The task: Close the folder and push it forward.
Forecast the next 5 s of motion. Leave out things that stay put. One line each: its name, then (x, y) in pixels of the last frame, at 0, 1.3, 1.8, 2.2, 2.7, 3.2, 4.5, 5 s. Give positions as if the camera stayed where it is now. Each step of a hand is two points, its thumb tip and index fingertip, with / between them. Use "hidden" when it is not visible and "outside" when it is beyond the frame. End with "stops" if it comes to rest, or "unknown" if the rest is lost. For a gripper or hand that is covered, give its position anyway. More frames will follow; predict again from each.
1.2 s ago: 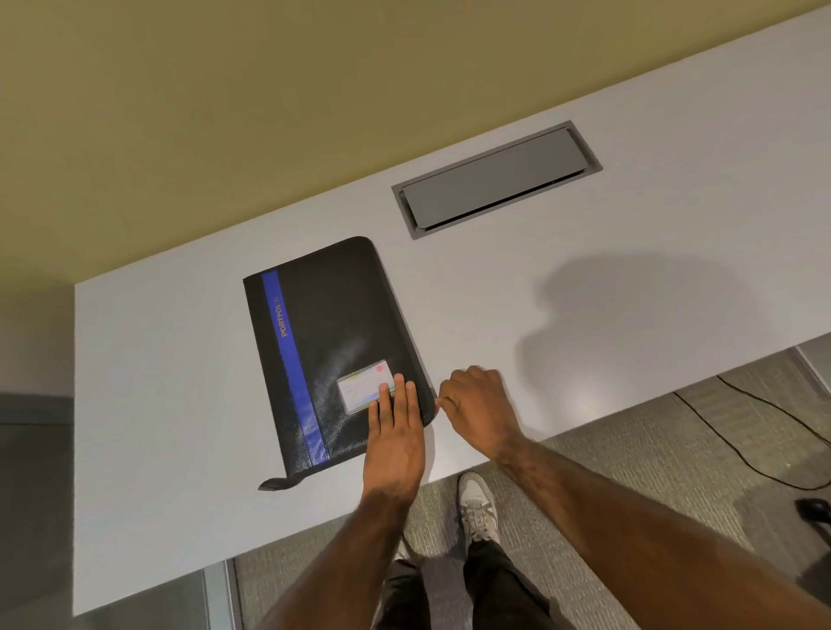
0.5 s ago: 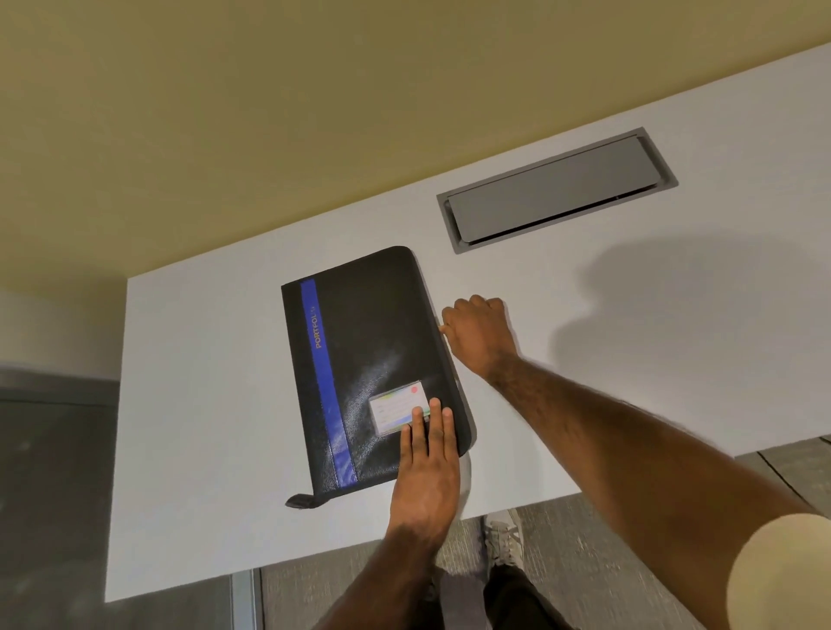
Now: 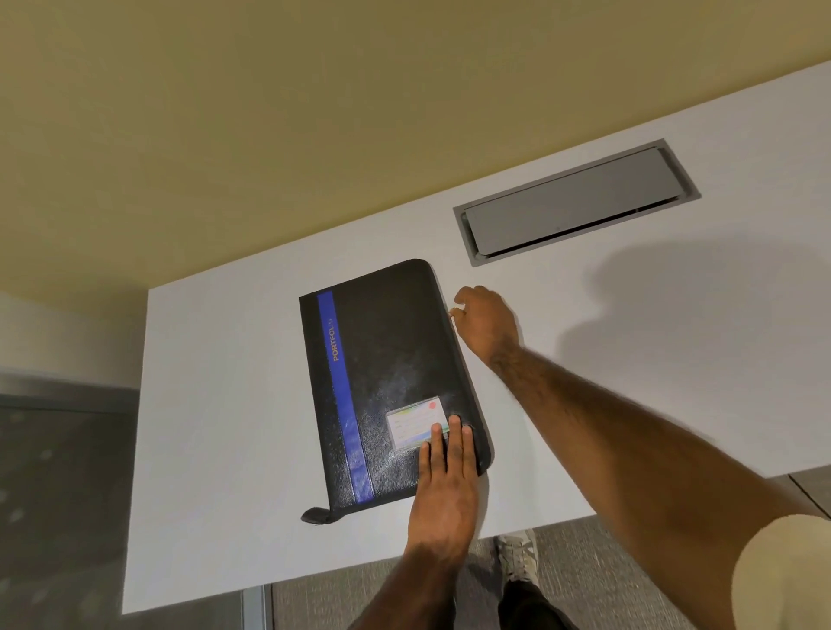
black zippered portfolio folder with blue stripe: (393, 384) (390, 371) (403, 376) (409, 372) (399, 376) (394, 383) (404, 345) (412, 311)
left hand: (453, 474)/(464, 422) (458, 309)/(456, 286) (432, 259)/(427, 246) (436, 256)/(425, 247) (375, 258)/(368, 254) (298, 289)/(291, 292) (336, 357)/(337, 342) (341, 324)/(343, 308)
right hand: (457, 309)/(463, 301) (451, 330)/(449, 333) (448, 343)/(448, 343) (445, 262)/(435, 267) (428, 272)/(437, 277) (430, 268)/(439, 273) (475, 320)/(454, 308) (480, 278)/(464, 269)

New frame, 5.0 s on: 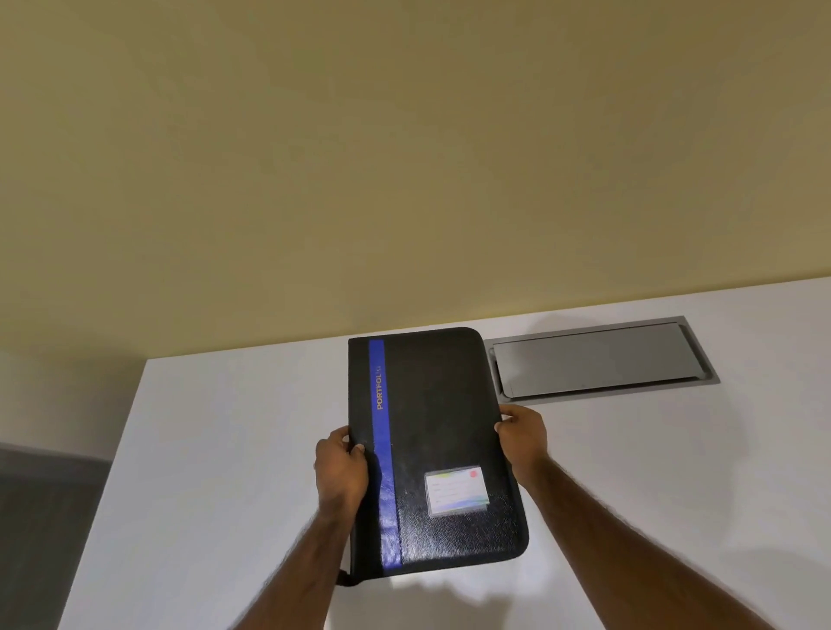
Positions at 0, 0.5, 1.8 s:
left hand: (356, 450)/(360, 430) (353, 450)/(364, 430) (392, 460)/(372, 422)
right hand: (507, 427)/(490, 411) (500, 415)/(486, 408) (451, 451)/(464, 411)

